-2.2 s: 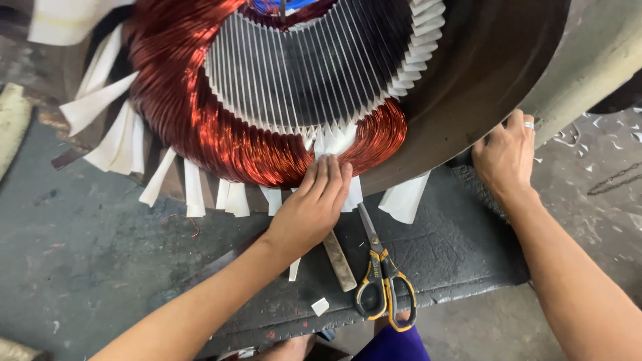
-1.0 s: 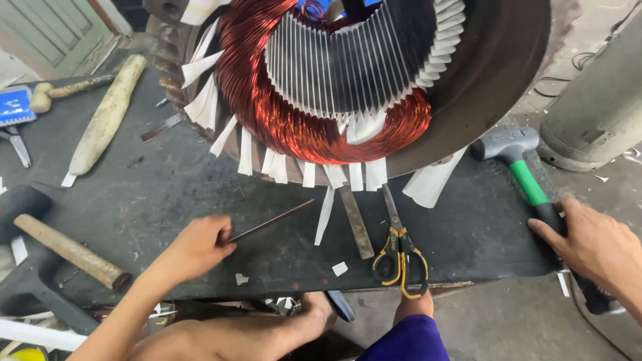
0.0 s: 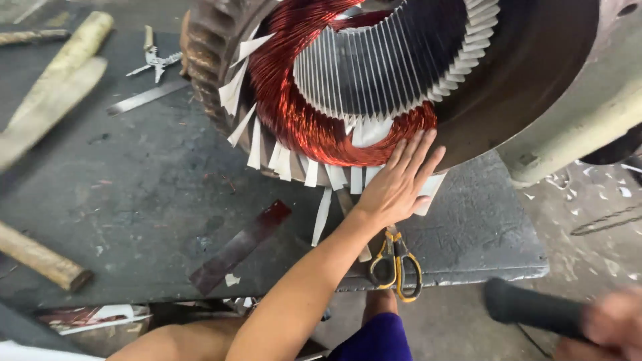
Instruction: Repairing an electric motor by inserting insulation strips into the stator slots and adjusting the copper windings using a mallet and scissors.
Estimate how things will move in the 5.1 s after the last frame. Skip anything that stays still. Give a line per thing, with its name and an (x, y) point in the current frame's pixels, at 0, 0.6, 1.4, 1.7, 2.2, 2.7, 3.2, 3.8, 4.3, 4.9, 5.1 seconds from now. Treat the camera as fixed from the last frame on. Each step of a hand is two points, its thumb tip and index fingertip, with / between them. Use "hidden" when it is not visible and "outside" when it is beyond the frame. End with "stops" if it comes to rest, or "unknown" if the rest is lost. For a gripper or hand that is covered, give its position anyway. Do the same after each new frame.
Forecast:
green-handled rubber mallet: (548, 255) (534, 282) (405, 211) (380, 200) (557, 269) (528, 252) (534, 258) (510, 240) stops
flat dark red glossy strip: (241, 247) (241, 247) (241, 247) (241, 247) (241, 247) (254, 235) (246, 245) (255, 219) (230, 232) (217, 230) (217, 230)
tapered wooden stick: (347, 206) (347, 206) (347, 206) (347, 206) (347, 206) (347, 206) (347, 206) (347, 206) (347, 206) (365, 227) (484, 148)
left hand: (432, 196)/(444, 147) (425, 199)/(435, 148) (413, 196)/(429, 150) (419, 201)/(437, 158) (398, 196)/(381, 152) (264, 278)/(231, 257) (226, 302)/(221, 271) (237, 288)/(249, 231) (197, 251)/(207, 235) (303, 207)/(304, 201) (392, 169)/(386, 141)

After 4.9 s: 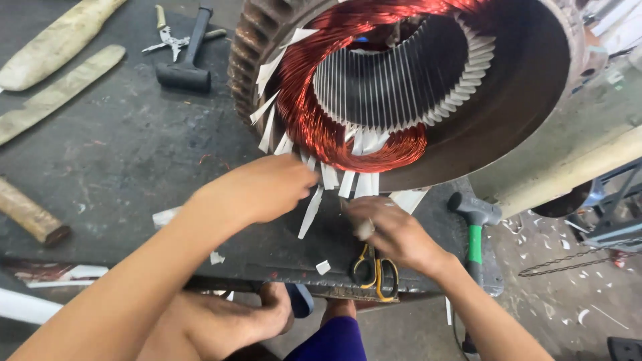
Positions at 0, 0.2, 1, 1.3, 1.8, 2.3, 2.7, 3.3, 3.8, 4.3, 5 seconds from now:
tapered wooden stick: (357, 221) (471, 165) (425, 102) (430, 105) (429, 99) (424, 110) (356, 150) (353, 147) (372, 139) (439, 93) (416, 114)
left hand: (302, 194)/(303, 189) (385, 176)/(383, 149) (387, 162)/(388, 136) (382, 169)/(392, 142) (383, 166)/(391, 138) (384, 164)/(391, 137) (390, 177)/(396, 170) (385, 176)/(390, 172) (382, 174)/(388, 161) (376, 171)/(391, 143) (377, 165)/(388, 143)
right hand: (366, 228)/(353, 214) (494, 158)/(489, 151) (409, 93)/(412, 113) (400, 106)/(412, 115) (420, 71)/(424, 99) (409, 91)/(413, 112) (341, 150)/(352, 149) (330, 142)/(350, 143) (358, 123)/(372, 142) (419, 70)/(432, 98) (392, 97)/(396, 122)

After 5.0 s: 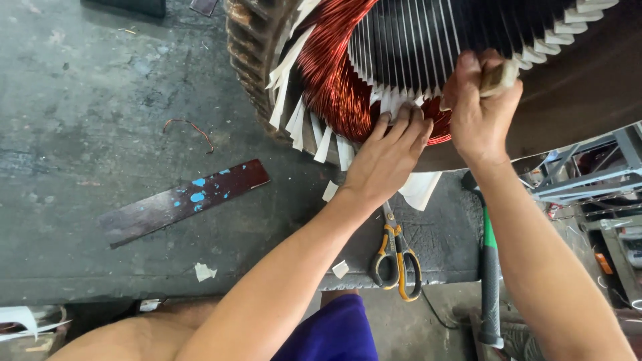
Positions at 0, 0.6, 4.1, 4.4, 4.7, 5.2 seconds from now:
tapered wooden stick: (492, 82) (505, 60) hidden (446, 219) stops
long white insulation strip: hidden hidden (554, 96) (634, 344) outside (516, 250)
left hand: (412, 144)/(430, 116) (408, 153)/(431, 123) (568, 360)/(563, 341) outside outside (527, 346)/(476, 329)
right hand: (466, 55)/(462, 93) (462, 58)/(464, 89) outside/(561, 212) outside outside (519, 275)/(505, 262)

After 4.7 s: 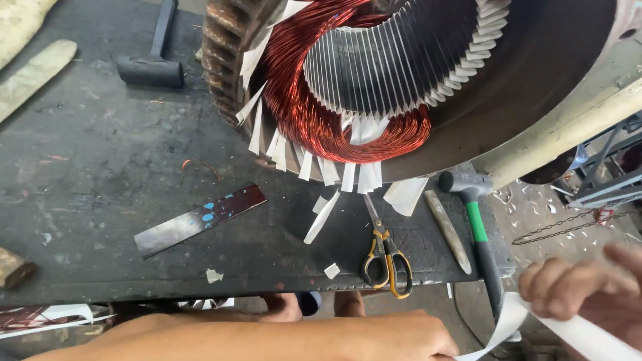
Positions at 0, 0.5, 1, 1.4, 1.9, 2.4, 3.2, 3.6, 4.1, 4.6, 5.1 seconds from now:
long white insulation strip: (537, 316) (482, 229) (427, 230) (421, 218) (457, 241) (433, 121) (429, 127) (428, 125) (430, 124) stops
left hand: outside/(419, 357) (475, 298)/(452, 302) (431, 213)/(397, 246) (407, 193)/(410, 209) (360, 221)/(353, 224) (361, 220)/(359, 218) (358, 220)/(363, 214) stops
right hand: outside/(608, 245) (490, 252)/(473, 241) (424, 234)/(430, 219) (412, 208)/(416, 196) (432, 125)/(439, 125) (429, 116)/(436, 115) (423, 122)/(431, 115) (421, 115)/(428, 116) (423, 114)/(427, 111) (423, 110)/(427, 110) (425, 108)/(427, 109)

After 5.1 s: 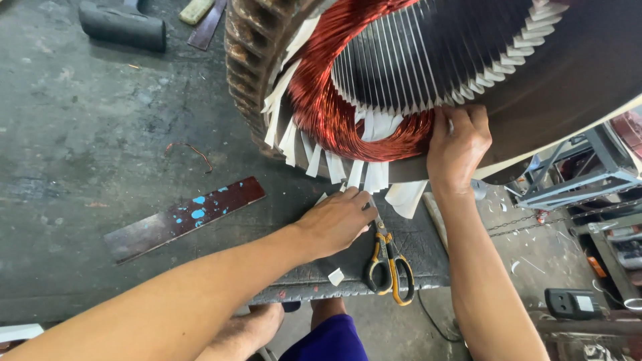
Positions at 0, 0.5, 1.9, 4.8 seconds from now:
left hand: (362, 224)/(370, 215) (363, 224)/(369, 215) (363, 224)/(368, 217) outside
right hand: (442, 108)/(444, 110) (444, 109)/(443, 110) (434, 117)/(446, 116) (370, 260)/(360, 231)

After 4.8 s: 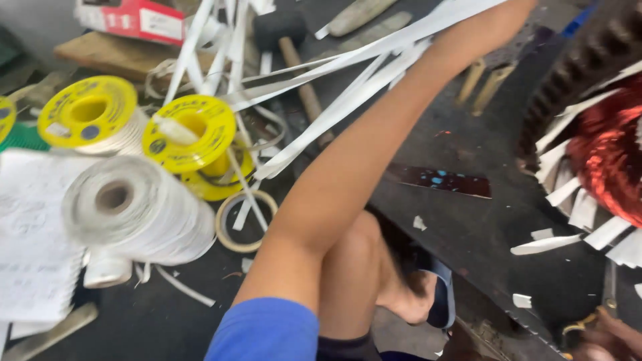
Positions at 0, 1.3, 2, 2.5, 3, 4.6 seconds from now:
long-nose pliers: (492, 68) outside outside outside outside outside
bunch of white insulation strips: (361, 70) (409, 172) stops
left hand: outside (638, 249)/(606, 250) outside outside outside outside
right hand: (575, 341)/(580, 305) outside outside outside outside outside

